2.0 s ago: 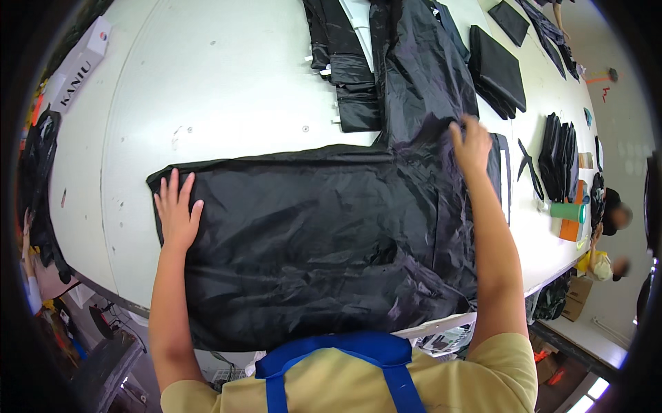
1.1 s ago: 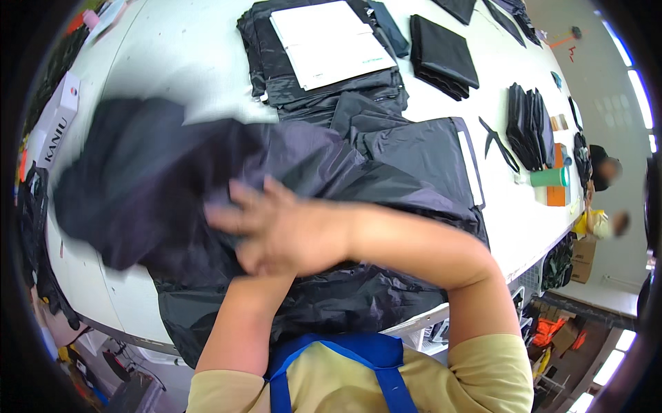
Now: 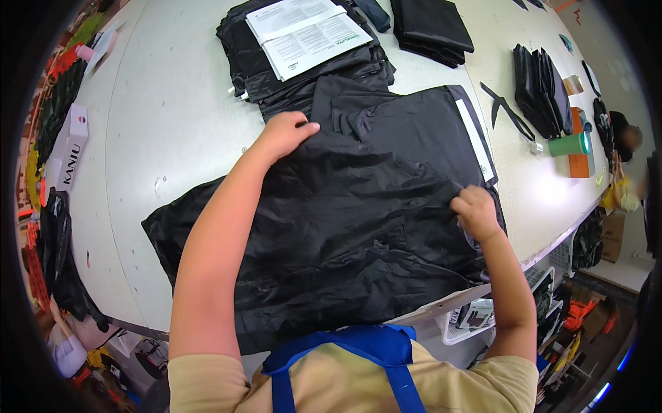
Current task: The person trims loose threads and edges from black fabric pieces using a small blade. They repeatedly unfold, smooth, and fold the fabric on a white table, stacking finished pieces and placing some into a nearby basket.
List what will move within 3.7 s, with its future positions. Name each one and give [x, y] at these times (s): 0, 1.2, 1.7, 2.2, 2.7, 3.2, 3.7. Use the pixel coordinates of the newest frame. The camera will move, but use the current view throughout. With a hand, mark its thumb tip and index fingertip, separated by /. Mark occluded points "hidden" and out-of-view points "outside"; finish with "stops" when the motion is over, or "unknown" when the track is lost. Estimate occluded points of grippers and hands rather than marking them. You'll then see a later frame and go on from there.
black rain jacket: [336, 232] [260, 306] [277, 316] [317, 328] [365, 298] [333, 332] [320, 337]
small red thread snips: hidden hidden hidden hidden hidden [422, 319] [359, 367]
left hand: [316, 131]/[304, 133] [253, 330]/[240, 295] [256, 330]/[267, 321] [279, 354]/[281, 337] [327, 352]/[321, 334] [347, 368]/[343, 357] [339, 375]/[334, 367]
right hand: [460, 209]/[460, 208] [296, 335]/[279, 285] [340, 324]/[320, 300] [401, 295]/[393, 275] [501, 247]/[507, 229] [426, 326]/[427, 299] [368, 369]/[368, 365]

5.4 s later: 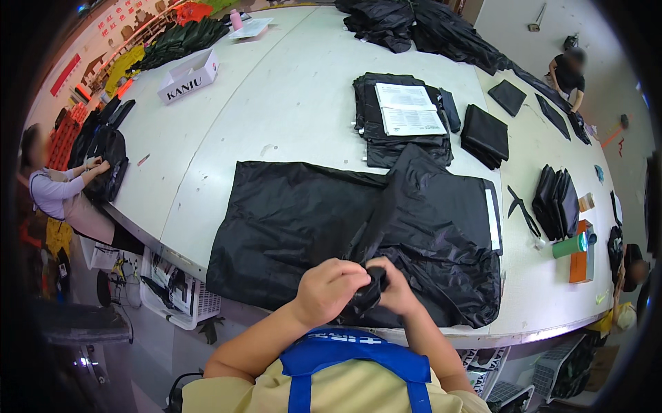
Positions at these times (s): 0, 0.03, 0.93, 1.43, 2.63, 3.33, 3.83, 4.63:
black rain jacket: [357, 232] [356, 232] [341, 234] [341, 234] [386, 239] [376, 240] [368, 240] [368, 238]
small red thread snips: hidden hidden hidden hidden [511, 258] [387, 271] [385, 275] [377, 276]
left hand: [357, 279]/[363, 275] [357, 278]/[363, 273] [333, 287]/[328, 258] [336, 282]/[337, 266] [371, 276]/[372, 257] unknown
right hand: [365, 296]/[368, 263] [362, 294]/[364, 265] [356, 282]/[362, 264] [357, 279]/[361, 270] [507, 267]/[508, 259] [396, 281]/[394, 256] [397, 283]/[395, 259] [389, 285]/[386, 262]

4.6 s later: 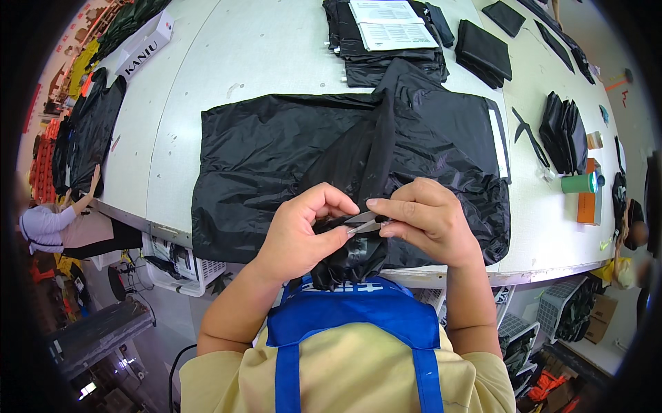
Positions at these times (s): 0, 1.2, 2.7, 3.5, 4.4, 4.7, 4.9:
black rain jacket: [350, 176] [345, 170] [297, 168] [291, 171] [352, 220] [344, 216] [341, 211]
small red thread snips: [366, 223] [525, 217] stops
left hand: [351, 232]/[351, 212] [290, 198]/[298, 171] [199, 133]/[199, 136] [199, 116]/[200, 109] [240, 209]/[230, 181] [244, 209]/[234, 182] [247, 208]/[237, 181]
right hand: [383, 234]/[376, 206] [344, 178]/[366, 181] [388, 95]/[394, 95] [419, 112]/[419, 101] [491, 207]/[484, 193] [481, 214]/[480, 187] [353, 245]/[354, 210]

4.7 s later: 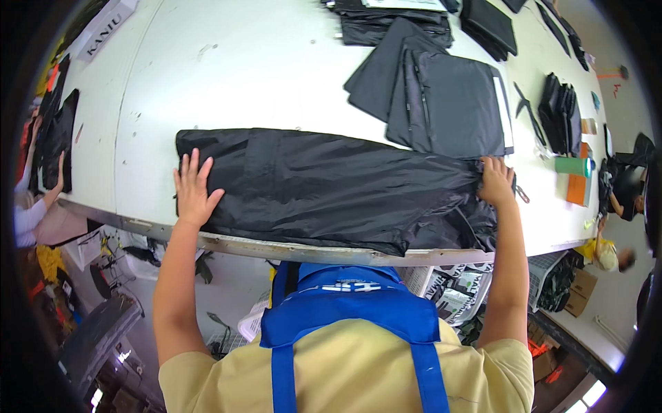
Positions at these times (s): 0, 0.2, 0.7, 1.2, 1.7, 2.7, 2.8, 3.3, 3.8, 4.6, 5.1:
black rain jacket: [341, 191] [336, 185] [333, 194] [388, 193] [426, 192] [415, 204] [416, 204] [464, 202] [464, 205] [462, 195] [457, 209]
folded black rain pants: [488, 26] [488, 26] [488, 26] [488, 26] [488, 26] [512, 22] [534, 32] [372, 199] [390, 198] hidden hidden
left hand: [223, 189]/[209, 158] [228, 187]/[214, 157] [200, 200]/[185, 182] [403, 236]/[393, 174] [369, 224]/[378, 190] [367, 235]/[370, 206] [370, 231]/[373, 202] [299, 206]/[284, 181] [396, 229]/[413, 197] [393, 190]/[399, 165] [395, 226]/[406, 206]
right hand: [484, 189]/[484, 161] [354, 225]/[356, 186] [280, 182]/[295, 150] [416, 169]/[387, 163] [408, 201]/[406, 193] [528, 36]/[532, 34] [561, 50]/[557, 44] [438, 208]/[431, 189] [509, 198]/[526, 198] [459, 263]/[466, 240] [441, 261]/[467, 248]

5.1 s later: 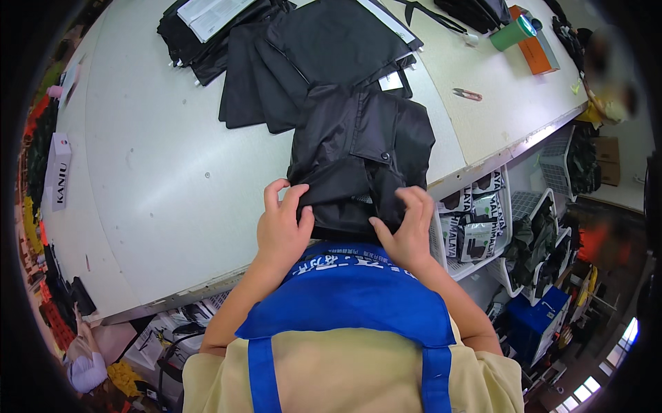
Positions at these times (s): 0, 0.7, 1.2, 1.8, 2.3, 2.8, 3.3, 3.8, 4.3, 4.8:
black rain jacket: [359, 160] [352, 160] [356, 157] [360, 172] [355, 178] [353, 187] [366, 176] [390, 192] [440, 126] [370, 144]
black zip pouch with clear printed front: [341, 41] [341, 41] [341, 41] [341, 41] [341, 41] [341, 41] [341, 41] [341, 41] [307, 94] [276, 141]
left hand: [305, 211]/[303, 189] [297, 198]/[297, 182] [317, 207]/[305, 182] [352, 232]/[354, 199] [312, 162]/[297, 151] [346, 207]/[348, 202] [353, 221]/[358, 212] [375, 117]/[378, 110] [266, 146]/[274, 139] [320, 199]/[321, 180]
right hand: [378, 219]/[394, 193] [332, 207]/[332, 172] [361, 188]/[351, 203] [407, 128]/[426, 102] [389, 168]/[415, 163] [371, 181]/[381, 148] [378, 211]/[391, 162] [418, 219]/[415, 169] [450, 165]/[459, 115] [389, 174]/[381, 120]

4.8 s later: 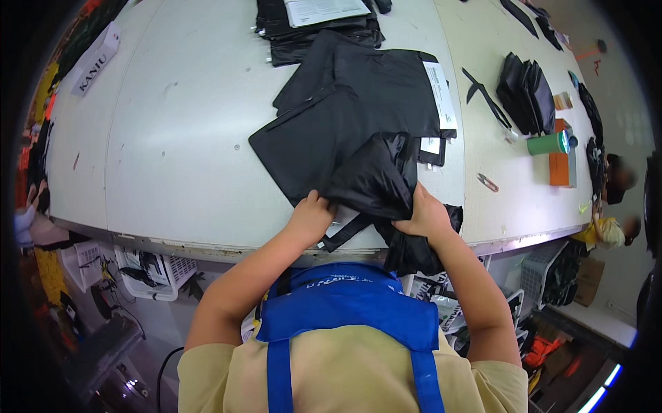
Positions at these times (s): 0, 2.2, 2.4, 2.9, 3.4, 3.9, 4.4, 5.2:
black rain jacket: [393, 191] [412, 199] [404, 204] [388, 213] [349, 227] [336, 240] [345, 240] [335, 240]
black zip pouch with clear printed front: [316, 150] [416, 111] [409, 115] [389, 138] [348, 162] [343, 171] [339, 170] [329, 169]
left hand: [327, 218]/[336, 202] [339, 182]/[338, 156] [331, 169]/[316, 143] [317, 207]/[332, 196] [315, 213]/[342, 219] [303, 212]/[326, 218] [339, 259]/[333, 228] [316, 234]/[292, 194]
right hand: [398, 224]/[411, 175] [403, 191]/[408, 167] [397, 190]/[401, 167] [379, 190]/[384, 169] [358, 172]/[366, 157] [339, 180]/[348, 164] [330, 168]/[338, 151] [311, 211]/[312, 192]

